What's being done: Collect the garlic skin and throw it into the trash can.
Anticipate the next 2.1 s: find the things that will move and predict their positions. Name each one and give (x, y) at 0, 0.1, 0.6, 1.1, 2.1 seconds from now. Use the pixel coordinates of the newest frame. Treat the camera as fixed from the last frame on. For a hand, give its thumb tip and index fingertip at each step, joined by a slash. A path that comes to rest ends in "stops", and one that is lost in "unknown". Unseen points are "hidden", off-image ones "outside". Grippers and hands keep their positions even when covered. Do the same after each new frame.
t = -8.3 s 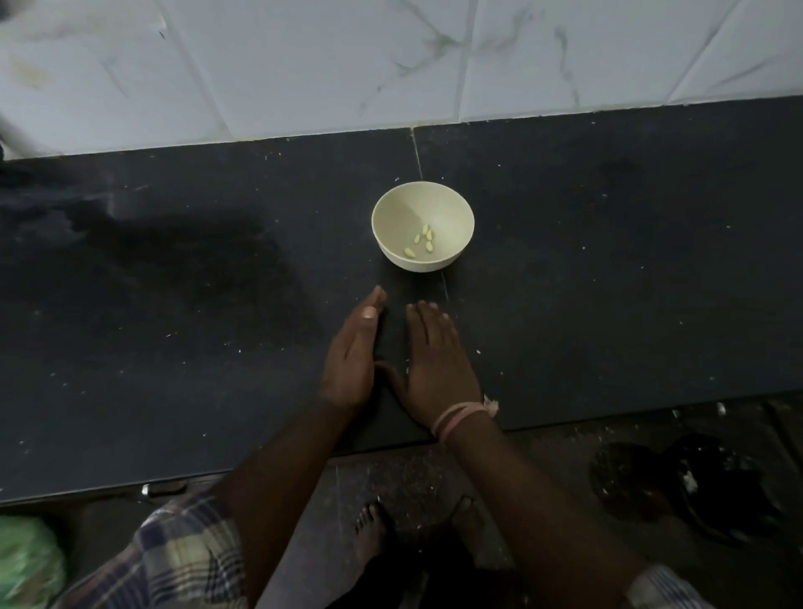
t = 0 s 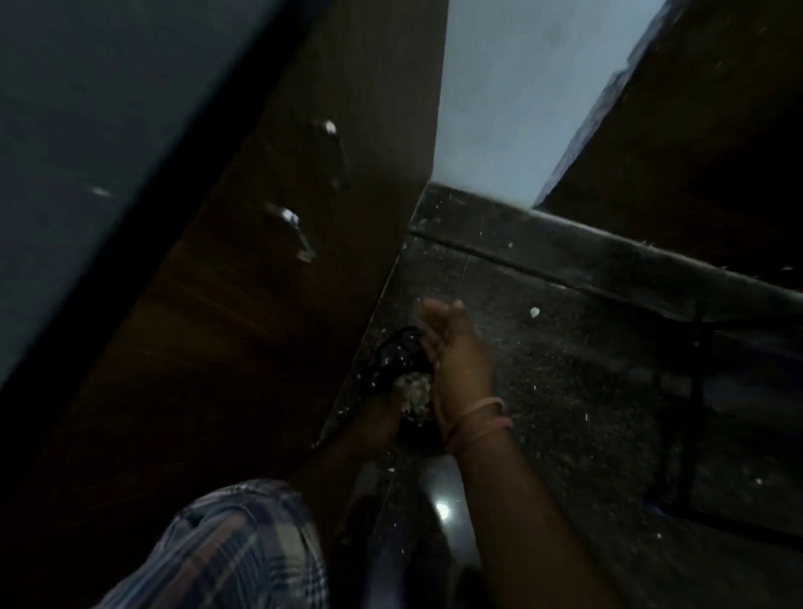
left hand: (398, 357)/(400, 373) (390, 341)/(432, 375) (24, 106)/(178, 217) unknown
right hand: (457, 301)/(427, 297) (450, 304)/(430, 294) (120, 188)/(223, 279) unknown

